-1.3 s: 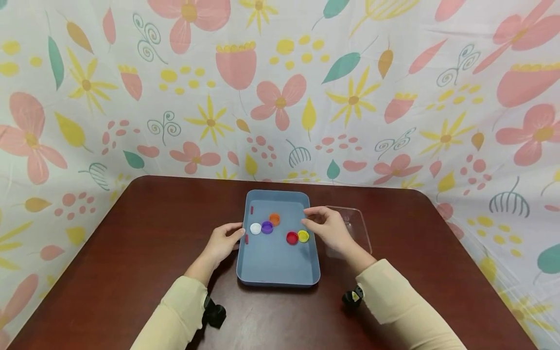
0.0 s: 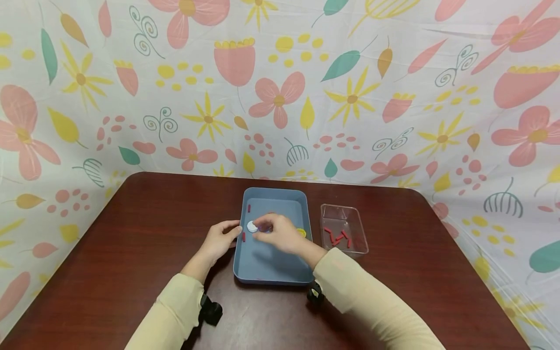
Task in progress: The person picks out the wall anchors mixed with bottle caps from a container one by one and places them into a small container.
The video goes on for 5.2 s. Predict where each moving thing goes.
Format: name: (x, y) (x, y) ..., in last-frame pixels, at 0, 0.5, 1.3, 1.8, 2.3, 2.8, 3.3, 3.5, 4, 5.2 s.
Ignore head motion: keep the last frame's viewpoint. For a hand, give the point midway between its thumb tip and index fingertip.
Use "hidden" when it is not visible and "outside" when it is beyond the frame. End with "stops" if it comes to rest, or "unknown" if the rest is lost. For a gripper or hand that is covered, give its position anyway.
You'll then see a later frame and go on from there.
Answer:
red wall anchor: (243, 237) (243, 237) (243, 237) (244, 236) (244, 237) (246, 237) (255, 230) (261, 226) (269, 218) (306, 212)
right hand: (262, 230) (254, 236) (252, 234) (252, 236) (252, 239) (254, 239) (263, 232) (268, 228) (279, 220) (314, 215)

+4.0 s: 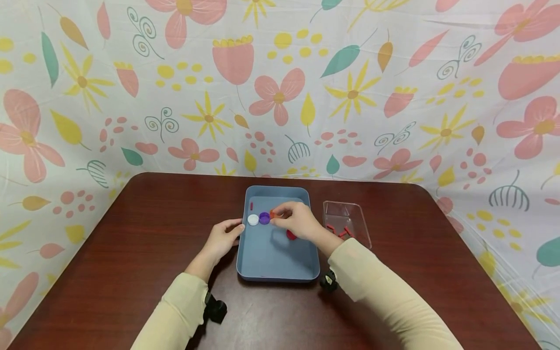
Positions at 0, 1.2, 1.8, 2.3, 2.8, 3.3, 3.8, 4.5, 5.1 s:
red wall anchor: (271, 216) (308, 210) (332, 210) hidden hidden hidden hidden hidden hidden
right hand: (281, 218) (316, 213) (340, 213) (352, 213) (349, 212) (341, 208) (328, 204) (305, 196) (283, 194)

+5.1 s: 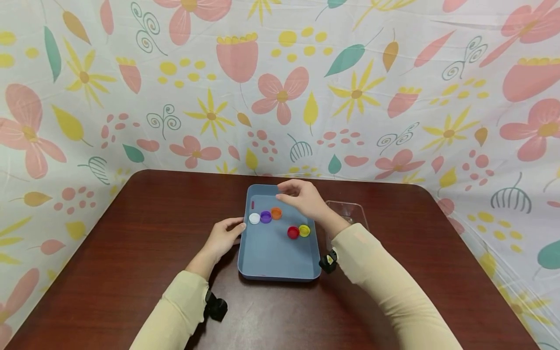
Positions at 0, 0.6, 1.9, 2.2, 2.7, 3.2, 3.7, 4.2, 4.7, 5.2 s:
red wall anchor: (253, 204) (253, 204) (253, 204) (253, 204) (253, 203) (253, 203) (254, 204) (256, 203) (258, 196) (263, 192)
right hand: (286, 193) (274, 195) (261, 202) (260, 203) (261, 203) (261, 205) (261, 206) (264, 203) (267, 197) (272, 194)

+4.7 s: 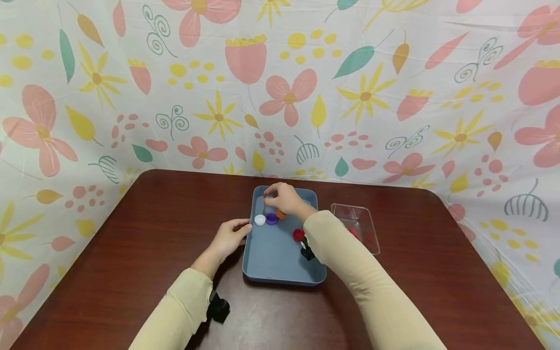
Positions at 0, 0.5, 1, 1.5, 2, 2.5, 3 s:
red wall anchor: (264, 197) (269, 194) (281, 190) (296, 190) (311, 191) (331, 197) hidden
right hand: (272, 198) (278, 196) (289, 192) (304, 192) (318, 194) (338, 199) (360, 207)

